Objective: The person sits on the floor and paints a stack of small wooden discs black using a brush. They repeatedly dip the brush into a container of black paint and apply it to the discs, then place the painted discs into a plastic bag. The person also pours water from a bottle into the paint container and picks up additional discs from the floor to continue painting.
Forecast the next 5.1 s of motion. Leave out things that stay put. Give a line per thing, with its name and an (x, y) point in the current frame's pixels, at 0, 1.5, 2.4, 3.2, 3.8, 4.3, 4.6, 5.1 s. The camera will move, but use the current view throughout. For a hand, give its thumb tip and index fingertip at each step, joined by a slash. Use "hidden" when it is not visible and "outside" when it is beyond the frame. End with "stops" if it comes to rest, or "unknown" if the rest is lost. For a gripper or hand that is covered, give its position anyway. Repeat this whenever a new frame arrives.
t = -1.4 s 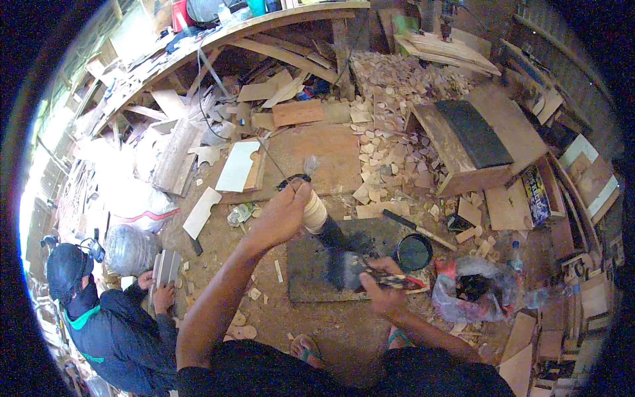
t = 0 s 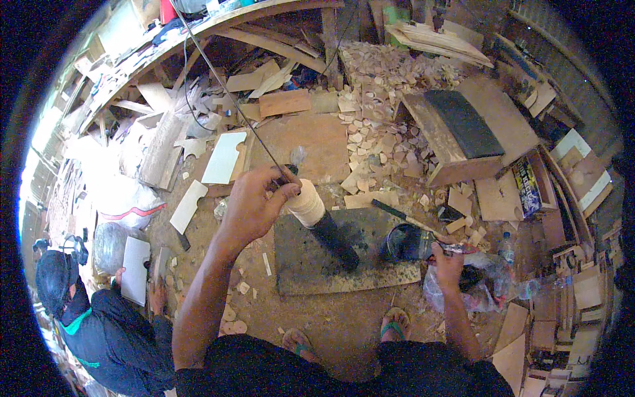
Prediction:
wide paintbrush with red-tipped handle: (429, 246) (401, 219) (369, 226) (363, 245) (364, 250) (350, 251) (360, 222) (354, 248)
stack of wooden discs on a metal rod: (323, 226) (325, 225) (319, 221) (311, 214) (312, 211) (311, 212) (312, 214) (312, 207)
left hand: (294, 188)/(293, 185) (297, 182)/(290, 183) (287, 174)/(276, 180) (286, 171)/(273, 180) (285, 173)/(275, 174) (283, 178)/(274, 180) (287, 183)/(277, 186) (294, 175)/(279, 183)
right hand: (433, 248)/(439, 243) (402, 222)/(409, 214) (359, 242)/(372, 230) (353, 250)/(363, 237) (358, 250)/(366, 241) (342, 251)/(351, 240) (348, 238)/(360, 224) (346, 248)/(357, 235)

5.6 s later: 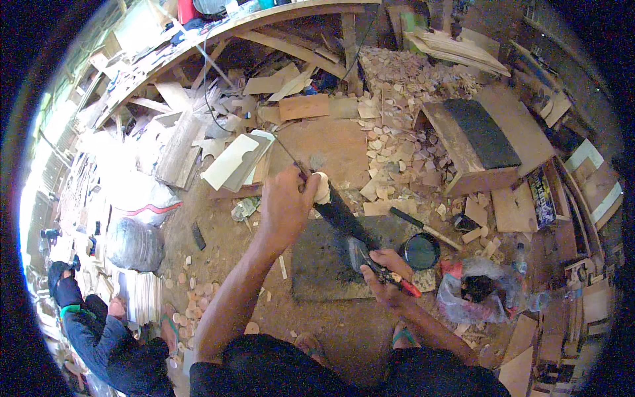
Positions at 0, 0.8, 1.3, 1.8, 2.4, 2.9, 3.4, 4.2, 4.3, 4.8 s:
wide paintbrush with red-tipped handle: (375, 266) (385, 253) (404, 223) (394, 233) (406, 230) (406, 220) (387, 224) (392, 221) (395, 213) (391, 206)
stack of wooden discs on a metal rod: (339, 215) (340, 213) (354, 221) (352, 215) (353, 216) (354, 217) (346, 212) (338, 214) (339, 214) (344, 218)
left hand: (319, 176)/(306, 183) (320, 182)/(308, 184) (329, 185)/(315, 188) (333, 184)/(319, 188) (327, 184)/(319, 183) (331, 183)/(320, 185) (322, 178)/(309, 184) (308, 179)/(297, 183) (309, 180)/(300, 183) (308, 185)/(301, 185)
right hand: (364, 263)/(374, 250) (378, 250)/(391, 237) (392, 239)/(406, 227) (386, 244)/(402, 230) (399, 233)/(411, 223) (400, 229)/(413, 219) (376, 235)/(390, 220) (381, 227)/(391, 220) (389, 219)/(400, 212) (386, 211)/(394, 204)

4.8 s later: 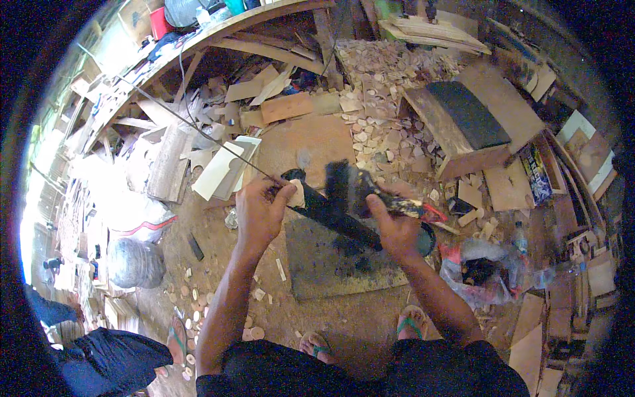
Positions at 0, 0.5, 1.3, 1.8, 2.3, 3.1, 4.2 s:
wide paintbrush with red-tipped handle: (377, 198) (384, 203) (388, 219) (380, 220) (365, 260) (372, 225) (405, 188)
left hand: (291, 186)/(284, 187) (302, 184)/(291, 186) (309, 181)/(295, 189) (309, 179)/(297, 185) (304, 174)/(292, 181) (308, 180)/(295, 184) (315, 186)/(301, 185)
right hand: (373, 204)/(380, 195) (377, 207)/(389, 195) (378, 230)/(393, 219) (370, 233)/(383, 216) (350, 261)/(358, 246) (365, 232)/(376, 217) (398, 188)/(407, 180)

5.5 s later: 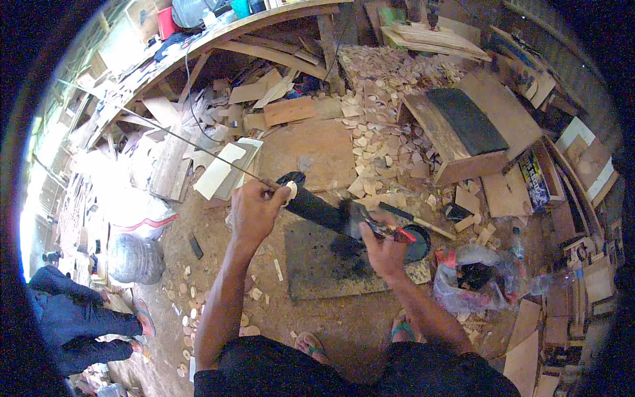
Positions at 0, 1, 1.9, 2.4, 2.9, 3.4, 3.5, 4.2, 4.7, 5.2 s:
wide paintbrush with red-tipped handle: (374, 224) (350, 215) (359, 226) (351, 247) (378, 228) (364, 250) (363, 238) (369, 231) (373, 230) (379, 228)
stack of wooden discs on a metal rod: (321, 211) (311, 224) (317, 217) (318, 218) (320, 216) (320, 218) (316, 214) (314, 215) (314, 218) (318, 213)
left hand: (286, 189)/(274, 191) (276, 205)/(268, 206) (287, 194)/(275, 202) (287, 194)/(276, 203) (287, 196)/(280, 193) (283, 193)/(274, 200) (284, 193)/(274, 200) (277, 193)/(270, 199) (281, 196)/(271, 206) (289, 188)/(277, 200)
right hand: (363, 229)/(371, 222) (344, 216)/(352, 206) (350, 236)/(361, 223) (339, 250)/(348, 235) (370, 228)/(378, 220) (354, 252)/(360, 241) (354, 242)/(361, 233) (362, 236)/(369, 228) (365, 231)/(372, 223) (370, 231)/(378, 220)

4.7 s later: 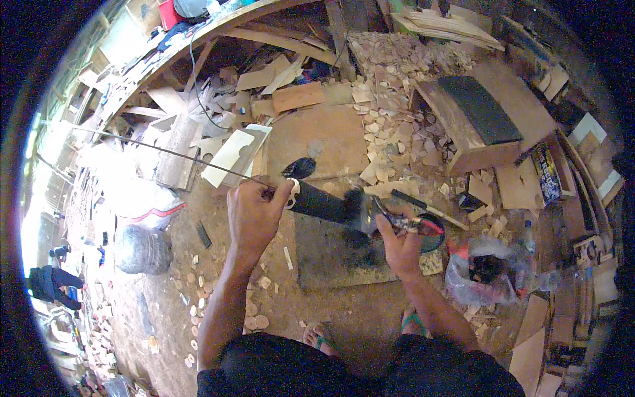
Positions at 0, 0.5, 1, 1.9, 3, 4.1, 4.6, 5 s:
wide paintbrush with red-tipped handle: (387, 218) (394, 217) (391, 222) (368, 229) (352, 202) (363, 230) (327, 200) (368, 237)
stack of wooden discs on a metal rod: (326, 205) (330, 200) (329, 203) (296, 217) (301, 210) (284, 215) (288, 211) (290, 210)
left hand: (291, 182)/(281, 192) (300, 174)/(288, 186) (289, 183)/(283, 184) (245, 198)/(242, 203) (248, 188)/(241, 199) (226, 185)/(225, 188) (236, 180)/(231, 186) (235, 175)/(232, 180)
right hand: (378, 220)/(386, 211) (384, 220)/(393, 209) (385, 219)/(393, 214) (361, 230)/(369, 226) (353, 204)/(356, 195) (358, 230)/(364, 228) (323, 206)/(324, 199) (367, 235)/(373, 234)

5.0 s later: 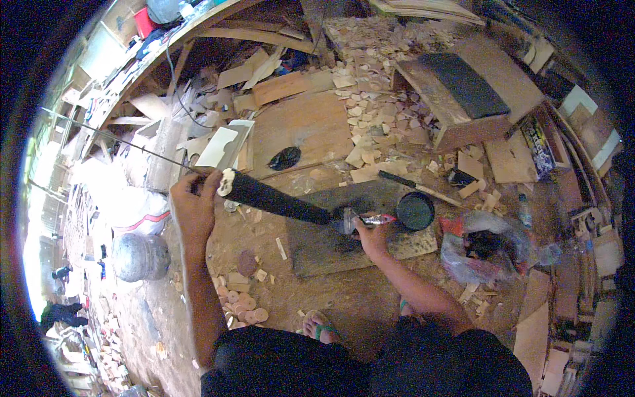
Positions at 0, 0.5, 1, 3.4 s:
wide paintbrush with red-tipped handle: (359, 220) (433, 222) (423, 215) (416, 217)
left hand: (215, 171)/(214, 175) (211, 172)/(212, 171) (213, 170)/(214, 167) (552, 373)/(547, 376)
right hand: (357, 219)/(364, 217) (456, 235)/(451, 229) (445, 237)/(437, 234) unknown

